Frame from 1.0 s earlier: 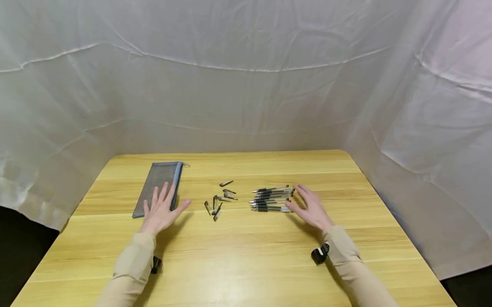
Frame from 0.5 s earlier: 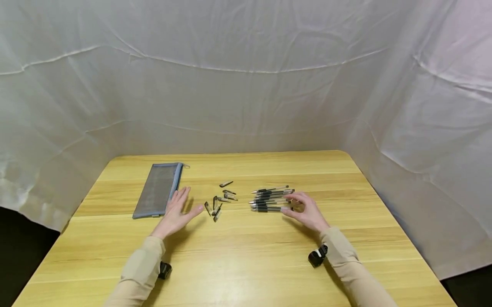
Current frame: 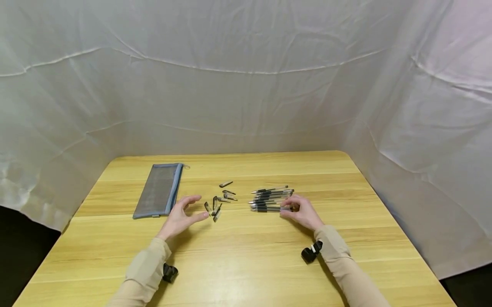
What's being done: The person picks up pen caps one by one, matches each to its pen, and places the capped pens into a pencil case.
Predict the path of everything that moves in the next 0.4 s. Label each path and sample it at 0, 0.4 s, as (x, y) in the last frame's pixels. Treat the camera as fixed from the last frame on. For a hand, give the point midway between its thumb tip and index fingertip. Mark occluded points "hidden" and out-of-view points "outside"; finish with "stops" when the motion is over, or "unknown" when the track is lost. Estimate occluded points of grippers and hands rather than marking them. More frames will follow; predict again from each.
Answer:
left hand: (205, 205) (211, 214)

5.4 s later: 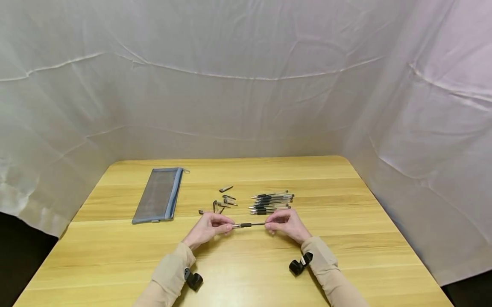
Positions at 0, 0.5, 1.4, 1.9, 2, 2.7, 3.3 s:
left hand: (234, 227) (234, 229) (229, 228) (230, 232) (230, 232) (230, 230) (219, 219)
right hand: (267, 225) (266, 227) (271, 227) (271, 232) (271, 232) (272, 230) (281, 209)

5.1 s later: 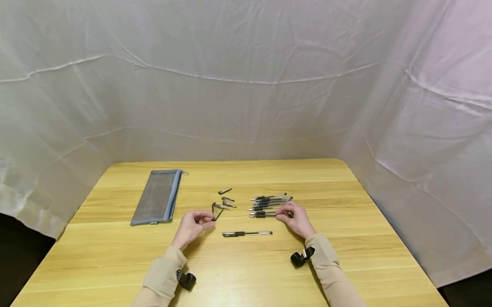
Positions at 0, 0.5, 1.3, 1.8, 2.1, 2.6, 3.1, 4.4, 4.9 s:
clear pen with black grip: (270, 211) (270, 214) (270, 212) (270, 211) (270, 211) (271, 211) (270, 211) (262, 217) (261, 218)
clear pen cap with black clip: hidden (204, 216) (205, 216) (205, 216) (206, 217) (207, 217) (209, 217) (233, 220) (235, 220)
left hand: (216, 220) (207, 217) (204, 214) (204, 214) (204, 215) (204, 217) (208, 217) (229, 219) (230, 220)

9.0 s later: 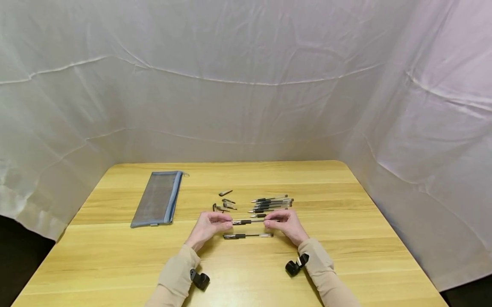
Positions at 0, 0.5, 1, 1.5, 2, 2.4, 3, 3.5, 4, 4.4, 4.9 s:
clear pen with black grip: (258, 221) (256, 221) (255, 221) (251, 225) stops
clear pen cap with black clip: (236, 223) (235, 223) (234, 222) (230, 227) stops
left hand: (233, 223) (233, 223) (232, 222) (229, 227) (229, 229) (228, 229) (225, 224) (220, 220) stops
right hand: (266, 222) (265, 221) (264, 221) (267, 225) (267, 228) (267, 229) (275, 217) stops

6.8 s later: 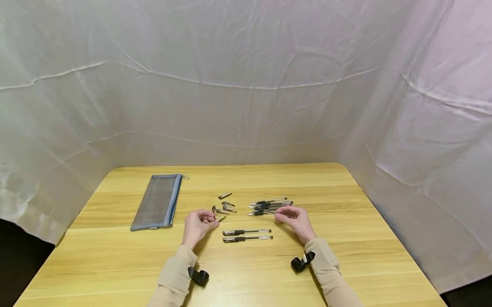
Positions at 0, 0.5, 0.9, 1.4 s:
clear pen with black grip: (271, 211) (269, 211) (266, 214) (262, 218)
clear pen cap with black clip: (221, 220) (223, 217) (228, 217) (232, 217)
left hand: (218, 220) (220, 216) (225, 216) (228, 215)

